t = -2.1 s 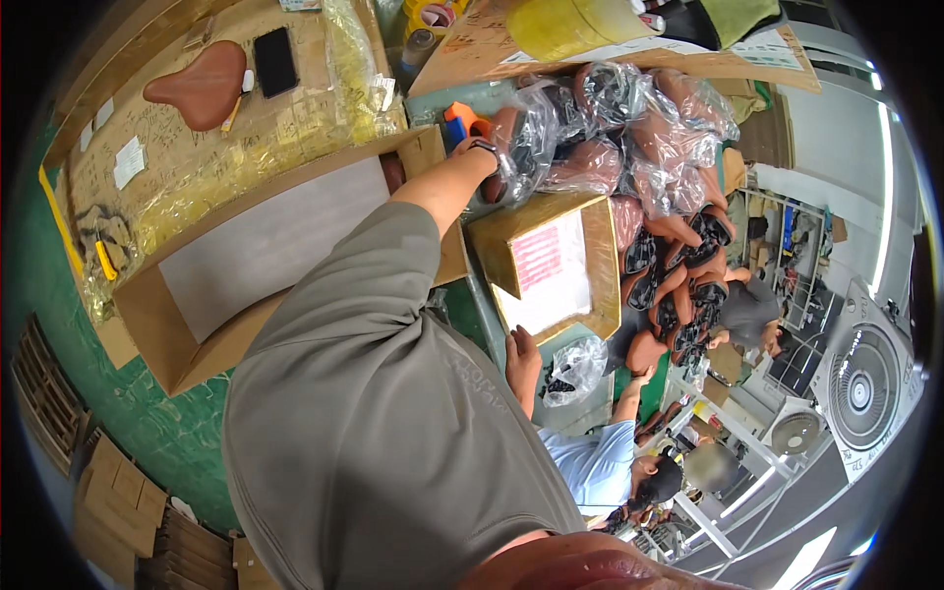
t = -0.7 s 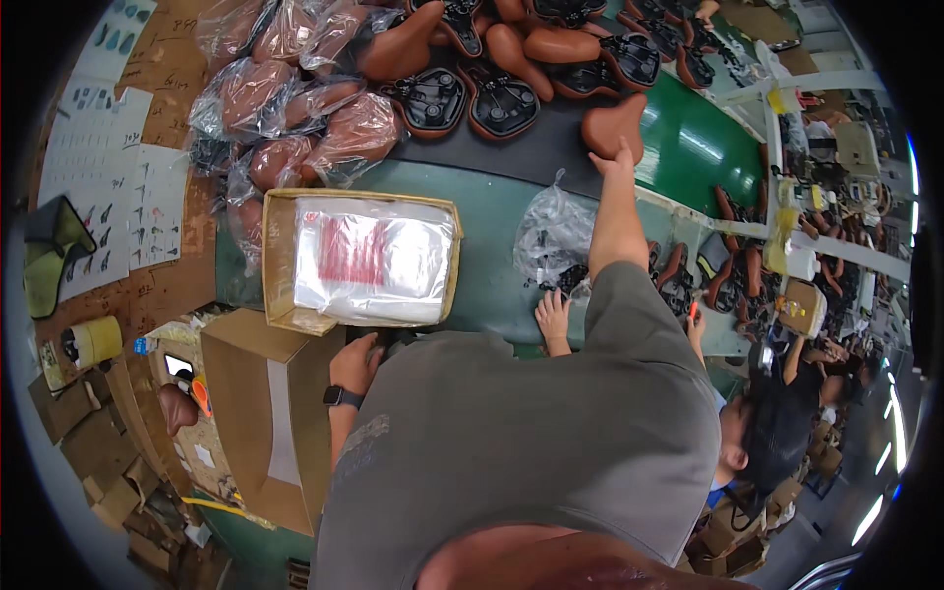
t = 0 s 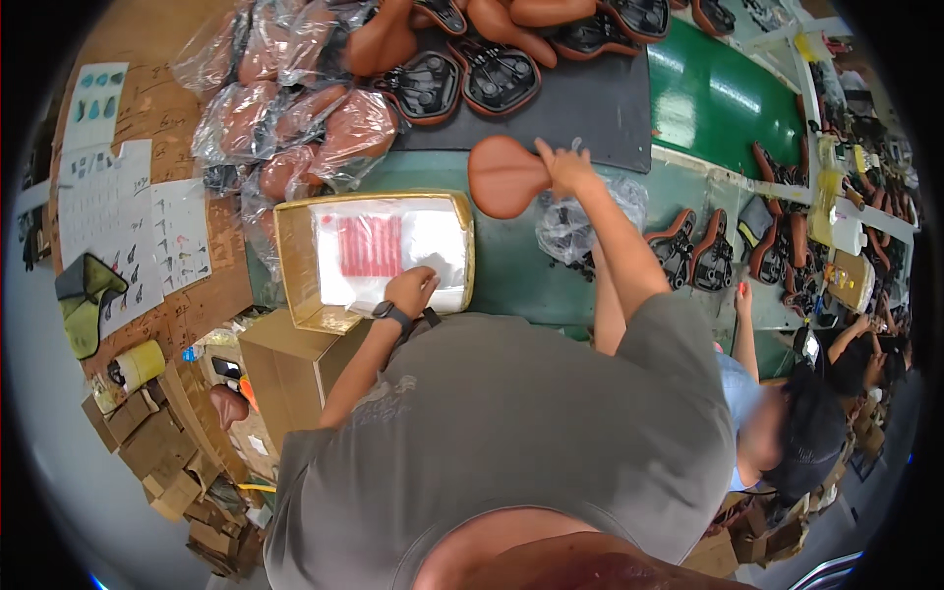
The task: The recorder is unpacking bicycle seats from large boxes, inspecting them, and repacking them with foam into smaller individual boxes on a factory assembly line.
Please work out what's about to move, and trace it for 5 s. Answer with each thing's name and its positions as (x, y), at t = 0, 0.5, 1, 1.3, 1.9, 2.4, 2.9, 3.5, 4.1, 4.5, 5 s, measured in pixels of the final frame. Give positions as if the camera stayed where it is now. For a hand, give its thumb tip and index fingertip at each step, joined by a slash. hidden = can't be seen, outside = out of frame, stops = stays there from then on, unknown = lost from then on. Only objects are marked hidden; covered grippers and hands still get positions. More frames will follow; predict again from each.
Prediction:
brown bicycle saddle: (509, 176) (504, 265) (459, 363) (442, 374) (334, 271) (346, 295) (336, 230) (234, 259) stops
brown bicycle saddle: (420, 86) (420, 86) (420, 86) (420, 86) (420, 86) (420, 86) (420, 86) (426, 82) (552, 206) (523, 304) (501, 314)
clear plastic bag: hidden hidden hidden (396, 236) (365, 264) (331, 253) (363, 222) (240, 265) stops
clear plastic bag: hidden hidden hidden hidden hidden hidden hidden (330, 247) (352, 243) (373, 244) (366, 244)
left hand: (437, 281)/(433, 273) (446, 250)/(434, 248) (467, 252)/(457, 244) (443, 239)/(445, 237) (373, 284)/(377, 287) (291, 276)/(298, 278) (300, 317)/(318, 293) (275, 224)/(255, 209) (355, 256)/(362, 248) (418, 268)/(402, 243) (385, 262)/(392, 263)
right hand: (560, 189)/(542, 139) (546, 297)/(529, 276) (473, 377)/(481, 361) (452, 390)/(471, 369) (364, 309)/(363, 282) (376, 353)/(379, 308) (361, 290)/(382, 252) (389, 87)/(412, 72) (583, 217)/(558, 204) (544, 327)/(523, 313) (485, 381)/(496, 346)

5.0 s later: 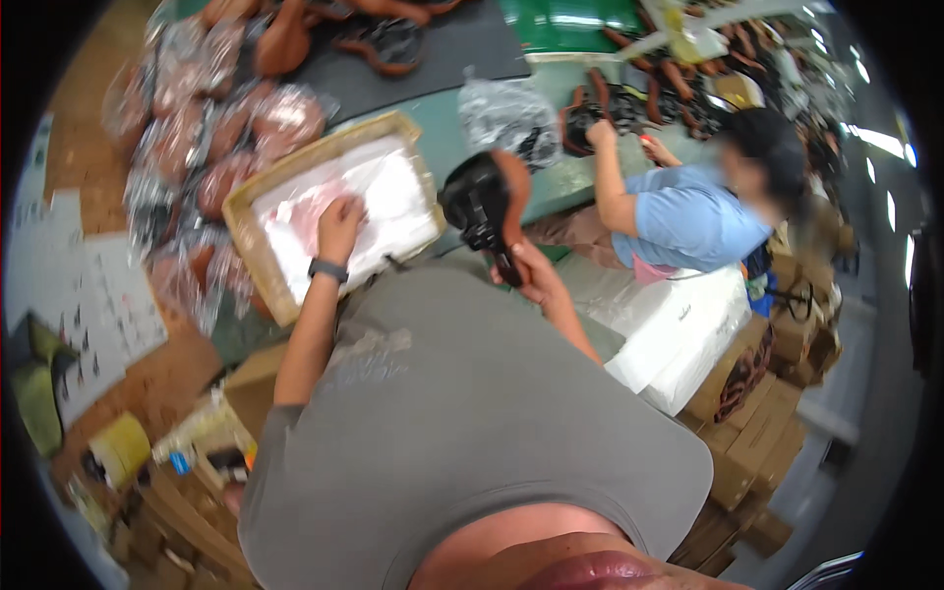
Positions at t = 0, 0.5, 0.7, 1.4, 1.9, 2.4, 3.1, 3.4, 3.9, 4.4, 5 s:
brown bicycle saddle: (487, 204) (366, 191) (331, 187) (171, 227) stops
brown bicycle saddle: (386, 44) (386, 44) (386, 44) (397, 57) (490, 205) (493, 208) (416, 175) (395, 193) (139, 212) (126, 183) (126, 183)
brown bicycle saddle: hidden hidden hidden hidden hidden hidden hidden hidden (396, 2) (379, 32) (435, 162)
clear plastic bag: (327, 209) (332, 188) (307, 193) (172, 229) stops
clear plastic bag: hidden hidden hidden (336, 210) (336, 210) (342, 212) (338, 212) (364, 192) (140, 217) (128, 187) (128, 187)
left hand: (359, 202)/(364, 206) (320, 178)/(330, 170) (234, 177)/(238, 160) (400, 170)/(393, 176) (411, 188)/(401, 189) (380, 196)/(382, 198) (359, 183)/(368, 190) (373, 206)/(376, 204) (132, 168)/(111, 173) (386, 205)/(384, 196) (384, 193)/(390, 195)
right hand: (510, 252)/(499, 228) (395, 224)/(391, 182) (389, 161)/(374, 169) (438, 38)/(418, 49) (543, 212)/(519, 213) (532, 229)/(535, 198) (427, 228)/(436, 186) (400, 221)/(399, 203) (426, 40)/(442, 19) (397, 61)/(413, 46) (474, 231)/(465, 183)

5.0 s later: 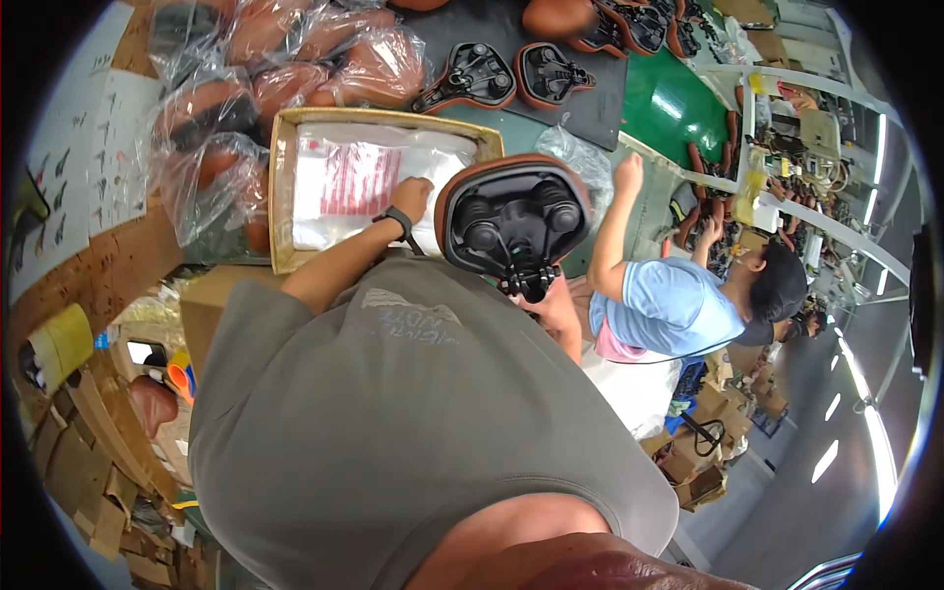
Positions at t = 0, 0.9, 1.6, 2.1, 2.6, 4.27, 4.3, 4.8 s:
brown bicycle saddle: (512, 221) (458, 141) (462, 159) outside (190, 13) hidden hidden hidden
brown bicycle saddle: (472, 77) (472, 77) (472, 77) (489, 73) (538, 148) (484, 159) (469, 166) outside
clear plastic bag: (369, 180) (382, 201) (460, 123) (208, 15) (189, 16) hidden hidden hidden
clear plastic bag: hidden hidden hidden (383, 176) (383, 176) (381, 172) (395, 153) outside
left hand: (428, 186)/(431, 189) (343, 228)/(362, 214) (438, 122)/(444, 110) (153, 77)/(141, 79) (460, 201)/(448, 198) (342, 167)/(354, 164) (356, 149)/(367, 146) (170, 6)/outside
right hand: (508, 298)/(521, 248) (433, 241)/(426, 211) (486, 220)/(517, 165) (486, 92)/(502, 70) (568, 158)/(545, 159) (476, 247)/(482, 194) (473, 248)/(486, 188) (600, 95)/(578, 101)

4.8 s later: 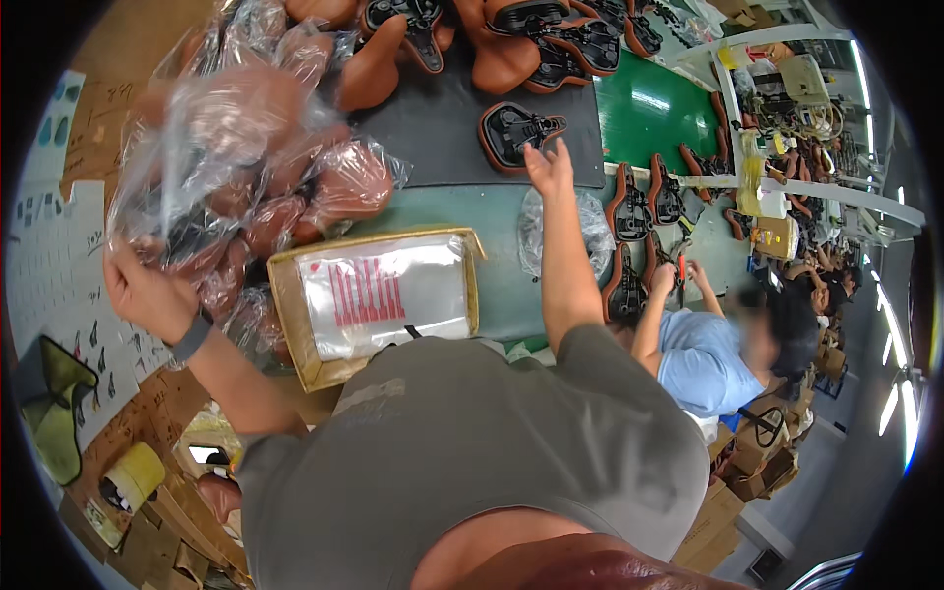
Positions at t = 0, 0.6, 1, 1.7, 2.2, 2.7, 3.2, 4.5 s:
brown bicycle saddle: (229, 115) (256, 84) (256, 84) hidden hidden hidden hidden hidden
brown bicycle saddle: (516, 136) (522, 258) (513, 315) (517, 326) (392, 318) (427, 292) (162, 141) hidden
brown bicycle saddle: (370, 69) (370, 69) (370, 69) (370, 69) (370, 69) (370, 69) (375, 71) (526, 317)
clear plastic bag: (207, 136) (250, 83) (250, 83) hidden hidden hidden hidden hidden
clear plastic bag: (376, 292) (376, 292) (376, 292) (383, 304) (370, 370) (382, 309) (152, 155) hidden
clear plastic bag: hidden hidden hidden hidden hidden hidden (357, 286) (372, 319)
left hand: (125, 240)/(119, 228) (454, 289)/(447, 289) (455, 287)/(444, 284) (403, 292)/(414, 292) (334, 380)/(346, 374) (379, 321)/(378, 314) (121, 287)/(104, 282) (407, 295)/(403, 291)
right hand: (561, 137)/(544, 148) (562, 270)/(543, 263) (504, 352)/(531, 332) (510, 362)/(505, 335) (417, 360)/(406, 339) (456, 333)/(475, 271) (386, 40)/(427, 26) (511, 354)/(501, 349)

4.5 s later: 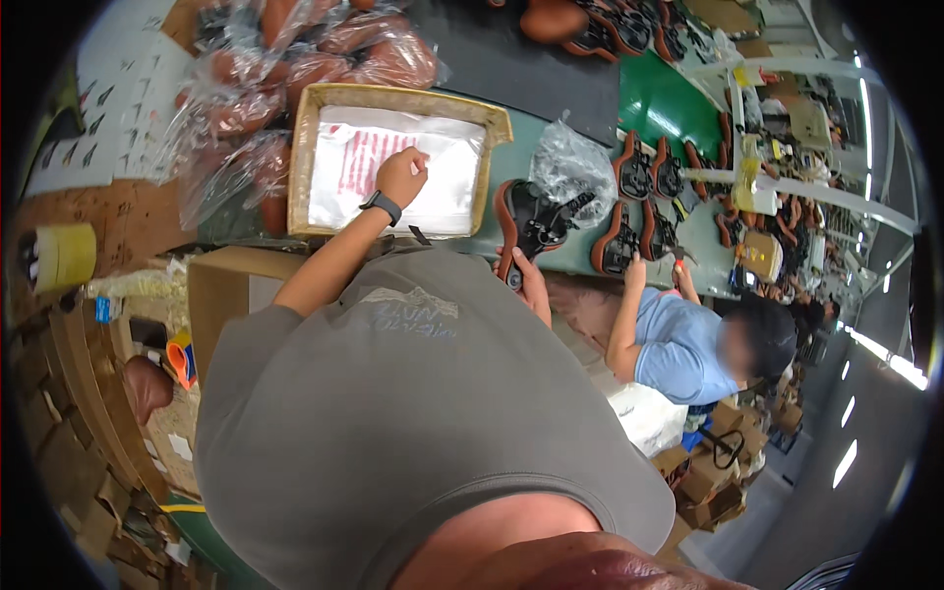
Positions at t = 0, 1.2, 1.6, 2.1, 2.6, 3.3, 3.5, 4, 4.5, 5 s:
brown bicycle saddle: (534, 221) (522, 134) (439, 143) (201, 8) outside hidden hidden hidden hidden hidden
brown bicycle saddle: hidden hidden hidden hidden (631, 41) (616, 33) (618, 46) (588, 76) (558, 212) (519, 253)
clear plastic bag: (389, 165) (393, 190) (409, 153) (199, 12) outside hidden hidden hidden hidden hidden
left hand: (425, 165)/(423, 160) (356, 163)/(359, 171) (418, 229)/(417, 232) (216, 34)/(225, 43) (478, 191)/(477, 175) (476, 83)/(463, 88) (474, 78)/(462, 84) (466, 61)/(449, 51) (510, 163)/(514, 183) (467, 182)/(458, 176)
right hand: (515, 251)/(502, 249) (493, 230)/(489, 188) (447, 202)/(454, 169) (422, 214)/(420, 165) (520, 236)/(528, 211) (561, 9)/(577, 18) (551, 32)/(565, 35) (555, 56)/(556, 65) (579, 242)/(584, 215) (503, 284)/(536, 260)

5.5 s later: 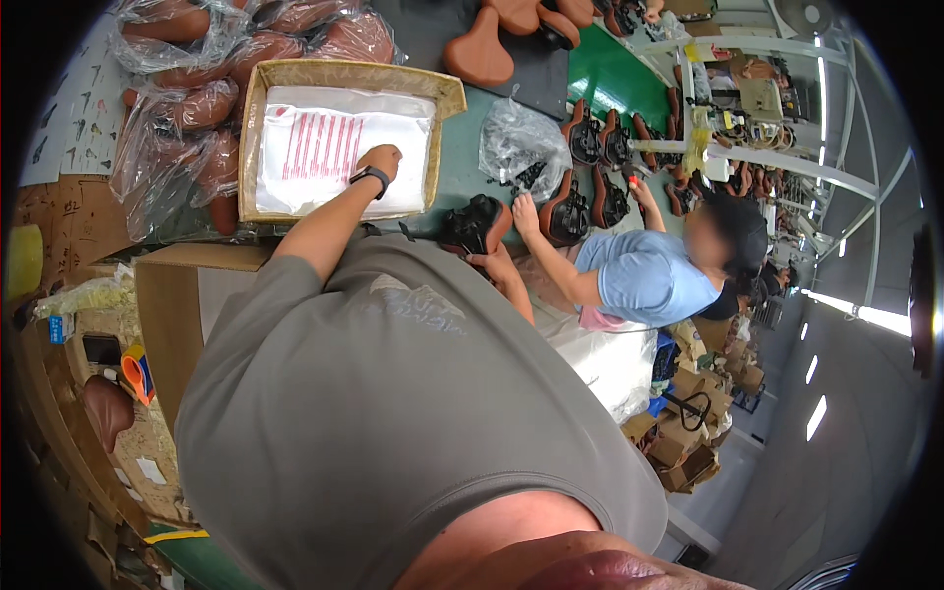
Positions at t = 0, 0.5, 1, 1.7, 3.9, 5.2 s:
brown bicycle saddle: (475, 229) (418, 116) (420, 131) outside hidden hidden
brown bicycle saddle: (478, 53) (478, 53) (478, 53) (473, 51) (417, 113) (287, 19)
clear plastic bag: (339, 150) (367, 150) (389, 83) (317, 2) hidden hidden
clear plastic bag: hidden hidden hidden (366, 118) (335, 151) (295, 15)
left hand: (398, 153)/(397, 155) (372, 151)/(385, 154) (374, 85)/(378, 83) (268, 24)/(252, 8) (279, 157)/(289, 150) (276, 37)/(241, 16)
right hand: (467, 256)/(474, 237) (429, 163)/(412, 148) (444, 189)/(466, 124) (488, 28)/(521, 22) (426, 164)/(405, 153) (514, 16)/outside

